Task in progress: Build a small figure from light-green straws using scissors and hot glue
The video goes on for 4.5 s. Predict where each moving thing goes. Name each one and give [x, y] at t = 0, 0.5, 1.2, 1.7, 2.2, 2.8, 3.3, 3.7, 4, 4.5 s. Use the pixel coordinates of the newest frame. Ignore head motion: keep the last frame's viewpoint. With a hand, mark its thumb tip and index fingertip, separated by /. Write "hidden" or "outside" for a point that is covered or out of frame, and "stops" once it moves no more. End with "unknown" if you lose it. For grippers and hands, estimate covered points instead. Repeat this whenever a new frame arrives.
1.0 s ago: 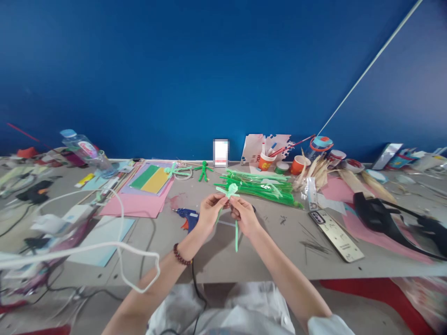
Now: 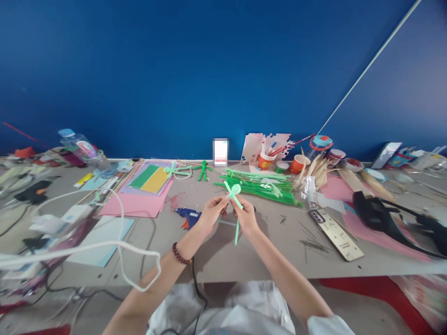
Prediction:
right hand: [230, 200]/[227, 197] [232, 199]/[228, 197] [230, 200]/[227, 200] [228, 201]/[226, 205] [233, 198]/[235, 204] [234, 198]/[231, 198] [232, 199]/[227, 201] [234, 197]/[233, 200] [234, 198]/[235, 202] [232, 198]/[231, 198]

